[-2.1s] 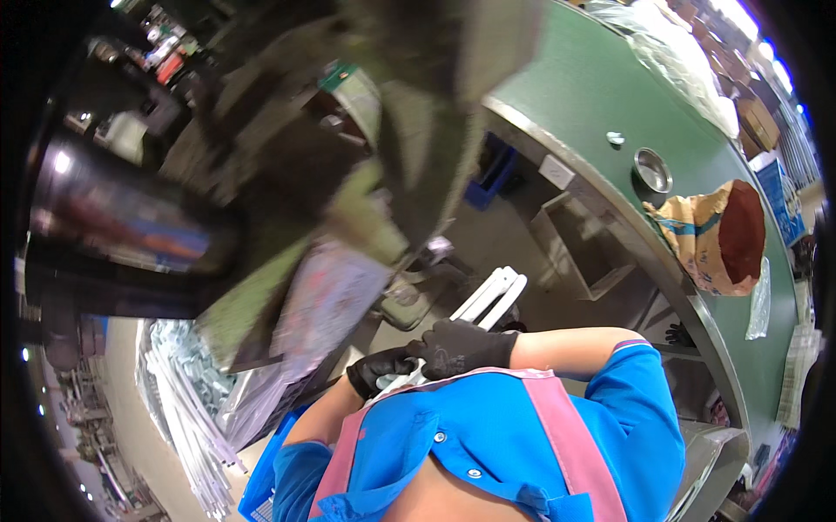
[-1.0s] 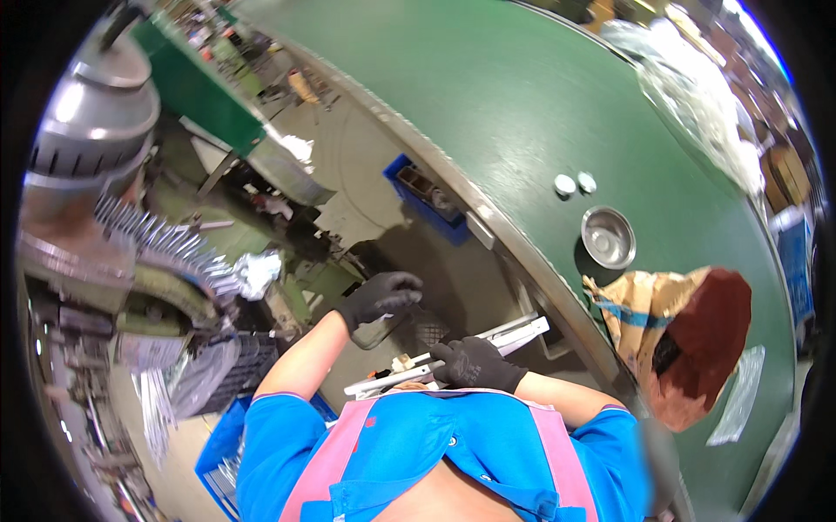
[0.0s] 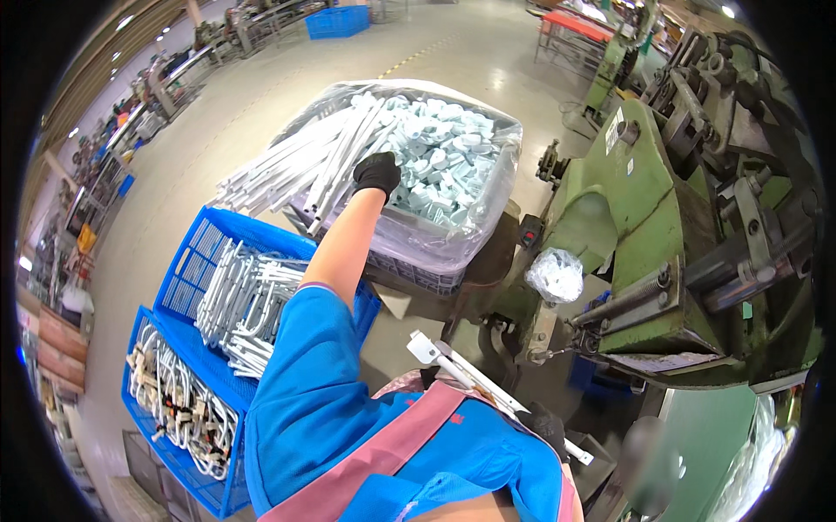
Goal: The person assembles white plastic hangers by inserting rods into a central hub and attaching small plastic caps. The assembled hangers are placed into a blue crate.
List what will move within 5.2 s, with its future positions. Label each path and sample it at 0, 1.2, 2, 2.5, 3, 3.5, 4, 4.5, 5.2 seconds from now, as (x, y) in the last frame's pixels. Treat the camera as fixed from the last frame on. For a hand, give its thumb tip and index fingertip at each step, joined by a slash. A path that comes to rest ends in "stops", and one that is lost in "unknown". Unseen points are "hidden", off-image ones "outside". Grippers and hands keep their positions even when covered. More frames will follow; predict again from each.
white folding tube frame: (490, 391) (518, 390) (527, 365) (520, 355) (524, 372) (536, 351) stops
round white plastic hub: hidden (529, 328) (548, 352) (549, 348) (551, 352) (549, 355) (547, 356) stops
left hand: (397, 171)/(390, 166) (529, 331)/(530, 314) (471, 336)/(462, 324) (476, 327)/(466, 317) (462, 326)/(465, 323) (465, 326)/(464, 325) (463, 323)/(465, 321) (467, 319)/(464, 316) (507, 372)/(515, 372)
right hand: (520, 420)/(519, 414) (548, 421)/(544, 408) (557, 393)/(561, 367) (565, 374)/(560, 363) (561, 410)/(562, 393) (572, 373)/(574, 364) (567, 390)/(572, 370) (549, 406)/(556, 386) (549, 398)/(562, 372)

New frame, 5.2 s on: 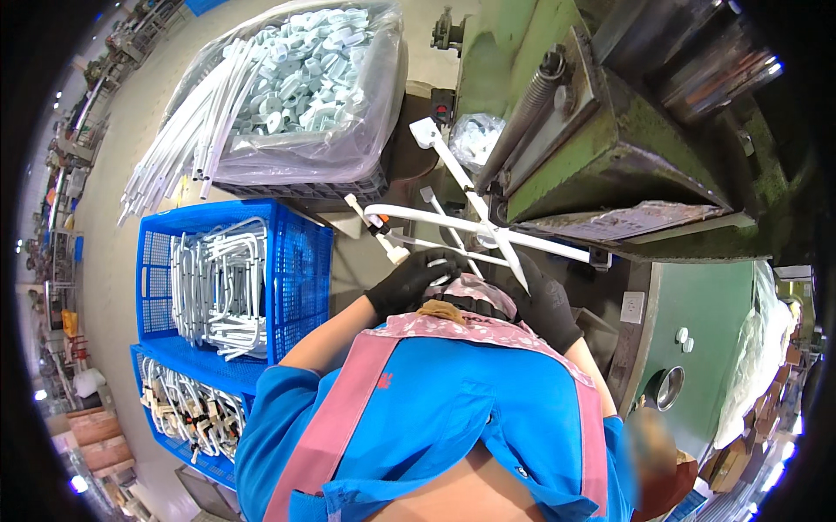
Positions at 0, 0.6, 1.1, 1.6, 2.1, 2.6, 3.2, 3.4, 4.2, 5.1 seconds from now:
white folding tube frame: (478, 231) (494, 234) (498, 237) (485, 238) (484, 236) (487, 232) (440, 275) (406, 282) (390, 276) (399, 260)
round white plastic hub: (487, 235) (486, 234) (494, 235) (488, 236) (491, 234) (494, 234) (427, 276) (389, 289) (381, 274) (400, 258)
left hand: (450, 268)/(461, 264) (485, 247)/(486, 209) (490, 249)/(485, 229) (463, 234)/(470, 193) (450, 227)/(471, 188) (463, 242)/(462, 192) (387, 297)/(376, 266) (363, 315)/(342, 286) (344, 300)/(327, 270) (249, 179)/(243, 163)
right hand: (510, 286)/(517, 252) (511, 286)/(515, 252) (508, 288)/(517, 255) (529, 296)/(538, 281) (545, 294)/(552, 285) (546, 289)/(556, 281) (554, 240)/(548, 248) (523, 229)/(521, 234) (516, 229)/(508, 225) (519, 234)/(509, 239)

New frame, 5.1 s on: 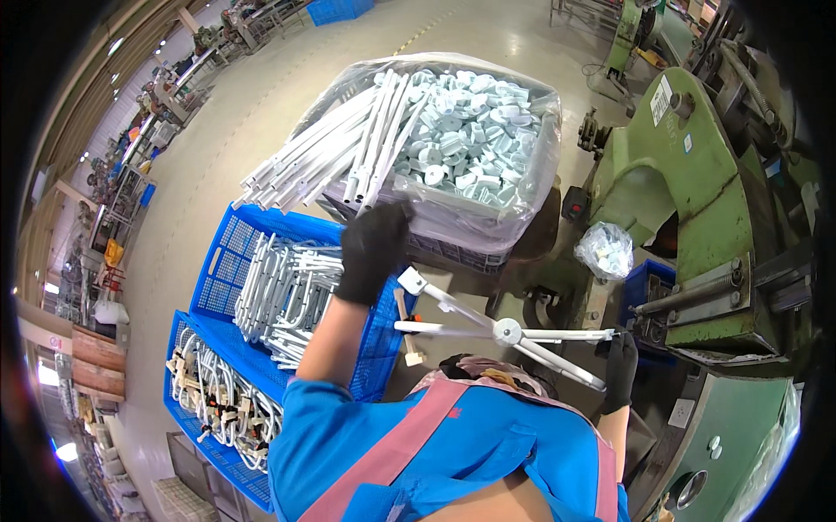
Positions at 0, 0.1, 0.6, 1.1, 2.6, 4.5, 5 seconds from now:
white folding tube frame: (507, 334) (507, 326) (511, 309) (536, 328) (502, 326) (521, 356) (509, 354)
straight white rod: hidden hidden (379, 122) (487, 217) (538, 323) (517, 306) (512, 316)
round white plastic hub: (507, 333) (507, 323) (510, 305) hidden (497, 321) (500, 357) (492, 358)
left hand: (408, 223)/(407, 206) (379, 177)/(359, 160) (369, 171)/(389, 161) (548, 301)/(555, 277) (406, 255)/(417, 246) (510, 311)/(511, 298) (473, 310)/(471, 298)
right hand: (616, 333)/(606, 337) (618, 338)/(610, 337) (599, 363)/(598, 350) (568, 339)/(577, 310) (614, 403)/(620, 393) (604, 342)/(607, 325) (589, 405)/(588, 389)

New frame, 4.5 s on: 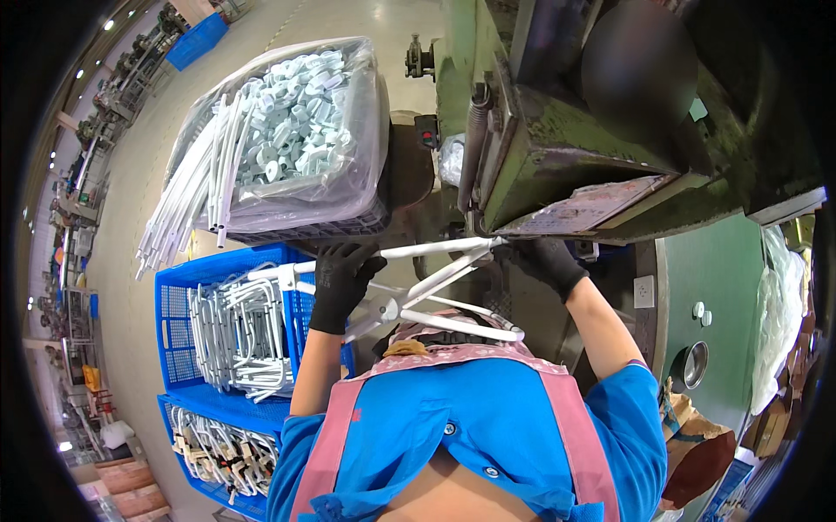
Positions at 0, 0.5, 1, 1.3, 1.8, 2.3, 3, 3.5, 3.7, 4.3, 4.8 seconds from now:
white folding tube frame: (411, 300) (402, 303) (398, 275) (396, 276) (402, 281) (448, 297) (463, 316) (471, 317) (460, 312) (464, 304) (480, 302)
straight white rod: (385, 254) (390, 265) (393, 267) (392, 268) (403, 270) (455, 297) (463, 315) (467, 318) (454, 310) (458, 308) (467, 302)
round white plastic hub: (389, 309) (386, 312) (380, 284) (378, 285) (375, 292) hidden hidden hidden hidden hidden hidden
left hand: (381, 262)/(376, 248) (347, 275)/(342, 265) (343, 304)/(349, 266) (341, 304)/(349, 268) (342, 309)/(344, 268) (340, 272)/(338, 271) (288, 180)/(287, 179) (299, 146)/(291, 148) (291, 141)/(288, 142) (286, 132)/(279, 135) (386, 190)/(387, 172)
right hand: (500, 254)/(498, 236) (521, 324)/(513, 308) (505, 253)/(512, 244) (502, 252)/(508, 245) (517, 251)/(514, 240) (605, 293)/(606, 276) (527, 352)/(536, 336) (517, 356)/(527, 343) (511, 350)/(518, 337) (507, 343)/(518, 326) (528, 327)/(534, 314)

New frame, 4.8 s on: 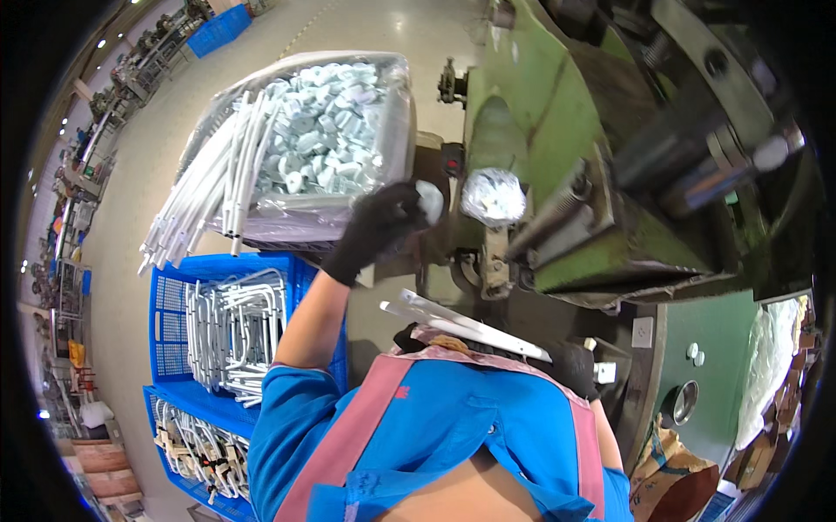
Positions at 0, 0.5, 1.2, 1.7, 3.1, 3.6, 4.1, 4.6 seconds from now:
white folding tube frame: (490, 335) (525, 332) (488, 302) (488, 290) (489, 285) (492, 284) (489, 282) (507, 289)
straight white rod: (477, 334) (519, 339) (496, 307) (502, 295) (488, 276) (490, 273) (489, 276) (501, 283)
round white plastic hub: (426, 201) (511, 281) (509, 284) (508, 279) (510, 275) (502, 281) (496, 285) (503, 289)
left hand: (418, 221)/(419, 202) (507, 293)/(502, 280) (394, 301)/(392, 295) (387, 289)/(390, 290) (483, 354)/(484, 320) (467, 358)/(488, 331) (477, 342)/(488, 307) (508, 303)/(506, 289)
right hand: (534, 363)/(540, 351) (562, 355)/(566, 337) (549, 307)/(540, 283) (549, 286)/(543, 265) (539, 303)/(545, 278) (531, 300)/(539, 277) (530, 301)/(542, 282) (536, 303)/(542, 287)

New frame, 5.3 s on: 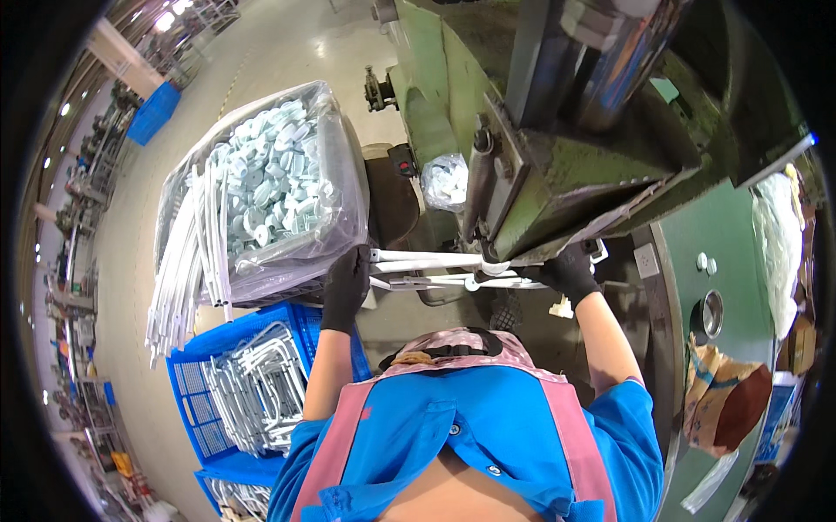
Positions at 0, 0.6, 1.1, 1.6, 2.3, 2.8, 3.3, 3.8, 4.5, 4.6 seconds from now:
white folding tube frame: (470, 268) (476, 267) (480, 270) (530, 328) (558, 316) (554, 315) (554, 315) (547, 321) (562, 317) (562, 316)
straight white rod: (468, 258) (470, 256) (473, 255) (521, 310) (546, 294) stops
round white plastic hub: (472, 282) (466, 286) (470, 295) (494, 309) (525, 328) (522, 325) (520, 323) (517, 321) (539, 342) (538, 337)
round white plastic hub: (494, 265) (499, 258) (508, 259) (563, 344) (584, 330) (579, 330) (582, 330) (574, 335) (586, 325) (586, 323)
left hand: (364, 252)/(364, 247) (367, 245)/(378, 250) (358, 245)/(373, 244) (459, 262)/(464, 260) (489, 242)/(483, 239) (489, 247)/(484, 257) (484, 247)/(483, 250) (490, 246)/(484, 254) (483, 250)/(483, 252) (482, 251)/(483, 256)
right hand: (524, 270)/(527, 241) (530, 268)/(529, 248) (540, 270)/(544, 240) (566, 358)/(568, 339) (585, 345)/(590, 323) (583, 345)/(582, 328) (587, 345)/(587, 336) (578, 348)/(578, 337) (585, 345)/(580, 339) (585, 342)/(581, 336)

